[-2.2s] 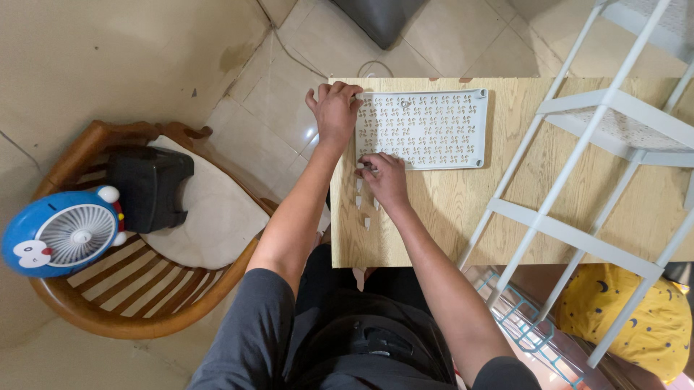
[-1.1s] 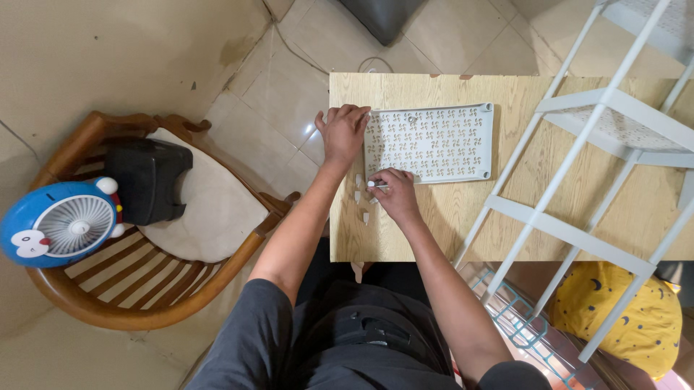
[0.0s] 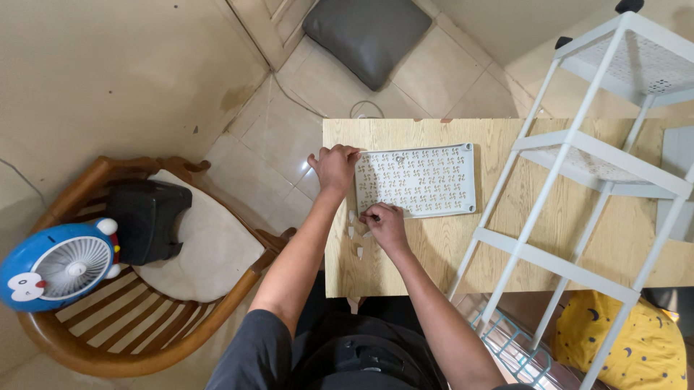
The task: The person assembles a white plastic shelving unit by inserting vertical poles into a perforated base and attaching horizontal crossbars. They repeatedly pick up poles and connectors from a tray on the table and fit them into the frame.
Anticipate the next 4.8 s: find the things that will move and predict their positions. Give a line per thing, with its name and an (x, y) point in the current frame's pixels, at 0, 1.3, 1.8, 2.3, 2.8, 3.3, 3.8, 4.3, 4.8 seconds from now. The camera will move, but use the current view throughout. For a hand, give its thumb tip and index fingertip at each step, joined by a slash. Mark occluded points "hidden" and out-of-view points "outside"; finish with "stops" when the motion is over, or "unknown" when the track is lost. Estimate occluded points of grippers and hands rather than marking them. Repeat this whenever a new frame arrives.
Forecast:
white perforated shelf tray: (414, 182) (417, 188) (420, 184) (424, 186) (425, 186) (427, 184) (417, 181) (406, 172) (405, 163)
small white connector peg: hidden hidden (381, 171) (364, 161) (370, 160) (364, 157) (357, 154) (349, 150) (348, 134)
small white connector peg: (399, 158) (399, 158) hidden hidden hidden (421, 167) (414, 167) (430, 194) (420, 191)
left hand: (357, 155)/(357, 153) (355, 165)/(358, 161) (358, 158)/(357, 155) (364, 160)/(361, 157) (365, 160)/(362, 159) (386, 179)/(388, 163) (386, 181)/(394, 172) (393, 219)/(396, 203) (385, 204)/(387, 191)
right hand: (364, 216)/(366, 218) (367, 222)/(367, 222) (382, 171)/(379, 168) (369, 160)/(367, 163) (370, 160)/(368, 163) (409, 168)/(415, 159) (403, 170)/(405, 160) (413, 192)/(419, 184) (405, 188)/(410, 181)

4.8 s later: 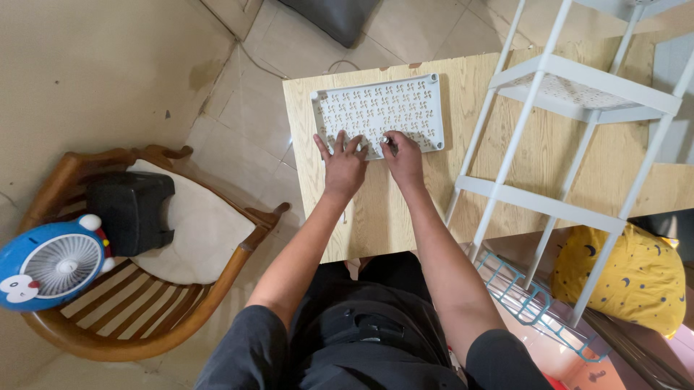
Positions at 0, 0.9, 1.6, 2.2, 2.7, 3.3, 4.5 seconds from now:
white perforated shelf tray: (378, 117) (358, 109) (356, 104) (354, 104) (353, 105) (354, 105) (383, 130)
small white connector peg: (314, 95) (294, 83) (292, 77) (292, 77) (292, 77) (290, 76) (299, 97)
small white connector peg: (386, 140) (425, 137) (420, 131) (417, 132) (416, 133) hidden hidden
left hand: (363, 163)/(364, 150) (399, 164)/(400, 137) (406, 171)/(411, 132) (406, 172)/(410, 132) (405, 171)/(408, 133) (379, 155)/(388, 133) (314, 178)/(303, 160)
right hand: (381, 144)/(386, 135) (419, 140)/(429, 134) (418, 137)/(418, 126) (416, 132)/(416, 127) (415, 132)/(419, 131) (419, 127)/(421, 126) (458, 146)/(459, 133)

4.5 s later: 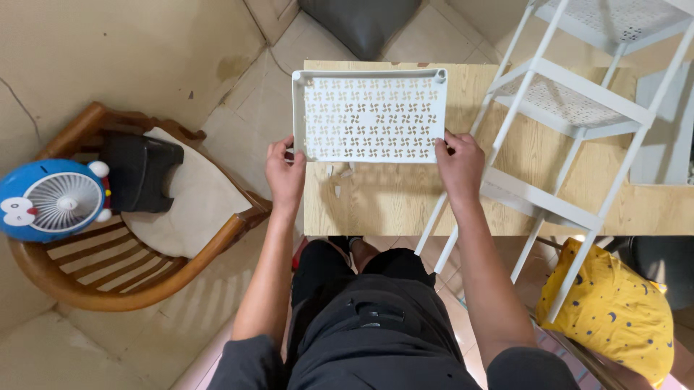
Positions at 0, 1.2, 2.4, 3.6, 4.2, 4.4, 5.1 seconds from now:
white perforated shelf tray: (370, 116) (515, 258) (477, 310) (469, 286) (463, 277) stops
small white connector peg: (297, 76) (451, 197) hidden hidden hidden hidden hidden
left hand: (300, 152)/(293, 135) (425, 272)/(422, 252) (412, 301)/(407, 269) (419, 276)/(406, 248) (410, 268)/(402, 245) (410, 265)/(402, 243) (408, 261)/(402, 240)
right hand: (438, 141)/(441, 130) (575, 307)/(586, 288) (544, 349)/(539, 317) (532, 320)/(537, 295) (521, 306)/(525, 284) (523, 309)/(542, 290) (528, 318)/(533, 294)

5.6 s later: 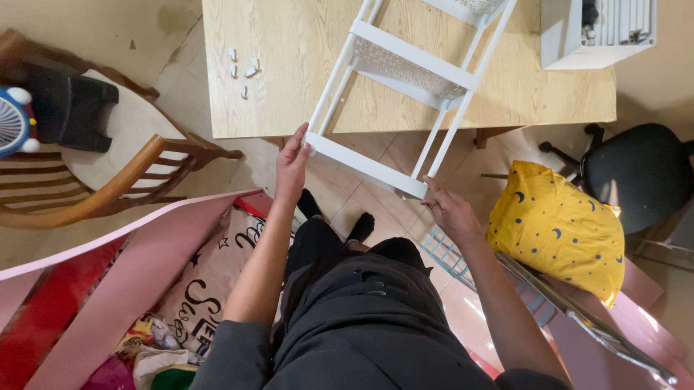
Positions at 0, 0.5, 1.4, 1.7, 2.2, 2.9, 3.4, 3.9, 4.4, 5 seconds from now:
white perforated shelf tray: (365, 167) (335, 147) (304, 116) (297, 113) (289, 110) (287, 108) (293, 116) (299, 117) (299, 113) (295, 107)
white tiered shelving frame: (411, 63) (392, 33) outside outside outside outside outside outside outside outside
left hand: (308, 146)/(304, 125) (280, 119)/(280, 100) (260, 75)/(262, 58) (258, 79)/(241, 69) (333, 153)/(333, 148) (341, 159)/(338, 155) (348, 164)/(345, 157) (355, 164)/(347, 151) (349, 157)/(344, 158) (257, 89)/(243, 85)
right hand: (423, 203)/(425, 176) (392, 189)/(394, 162) (348, 168)/(359, 145) (342, 170)/(350, 145) (342, 165)/(339, 139) (368, 135)/(356, 125) (371, 144)/(368, 137) (372, 150)/(375, 139) (372, 145)/(361, 130) (297, 51)/(278, 33)

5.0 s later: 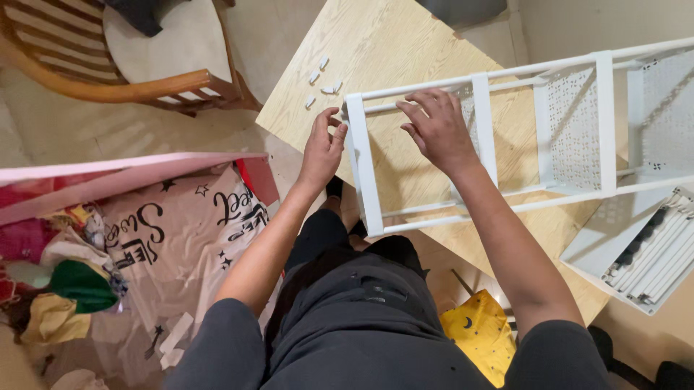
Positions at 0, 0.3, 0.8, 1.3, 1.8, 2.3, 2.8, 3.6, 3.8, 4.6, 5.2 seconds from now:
white perforated shelf tray: (363, 165) (361, 172) (357, 170) (360, 171) (362, 176) (366, 181) (355, 173) (340, 95) (336, 103) (344, 122) (335, 142)
white tiered shelving frame: (526, 134) (515, 122) (505, 101) (506, 94) (513, 105) (537, 132) (538, 114) (548, 99) (545, 100) (553, 108) (526, 123)
left hand: (344, 127)/(334, 109) (347, 105)/(345, 100) (346, 115)/(352, 107) (349, 120)/(355, 112) (352, 124)/(355, 113) (367, 113)/(367, 99) (367, 109)/(368, 99) (364, 150)/(376, 135) (361, 163)/(373, 148) (338, 115)/(323, 82) (329, 108)/(326, 84)
right hand: (404, 128)/(401, 104) (381, 106)/(377, 83) (372, 109)/(376, 101) (371, 109)/(375, 103) (383, 117)/(381, 92) (509, 92)/(495, 80) (528, 72)/(513, 75) (536, 141)/(530, 139) (528, 149)/(523, 141) (499, 127)/(497, 106) (364, 104)/(359, 77)

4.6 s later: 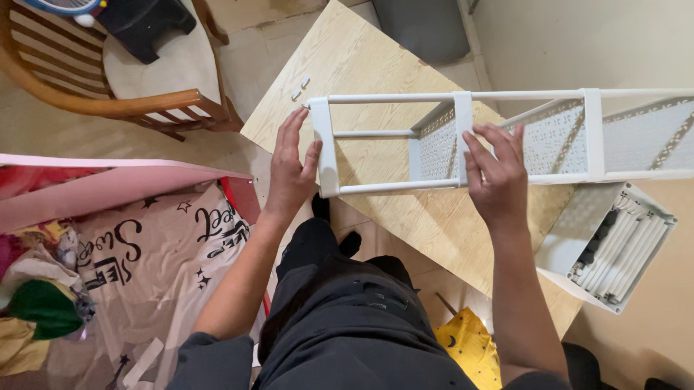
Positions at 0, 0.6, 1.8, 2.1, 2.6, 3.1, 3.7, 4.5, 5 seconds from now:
white perforated shelf tray: (324, 147) (315, 166) (306, 167) (308, 169) (310, 172) (311, 174) (311, 178) (311, 175) (297, 162)
white tiered shelving frame: (513, 138) (490, 150) (477, 143) (477, 143) (477, 145) (478, 148) (479, 157) (496, 158) (481, 137)
left hand: (319, 140)/(305, 110) (311, 134)/(308, 113) (295, 141)/(294, 115) (302, 143)/(303, 137) (305, 148)/(304, 144) (307, 149)/(301, 152) (306, 144)/(307, 123) (332, 125)/(335, 120) (324, 151)/(322, 139)
right hand: (467, 154)/(464, 135) (344, 131)/(339, 107) (341, 133)/(340, 116) (343, 133)/(340, 120) (344, 137)/(342, 124) (345, 138)/(343, 127) (351, 145)/(351, 114) (477, 118)/(464, 106) (476, 124)/(467, 119)

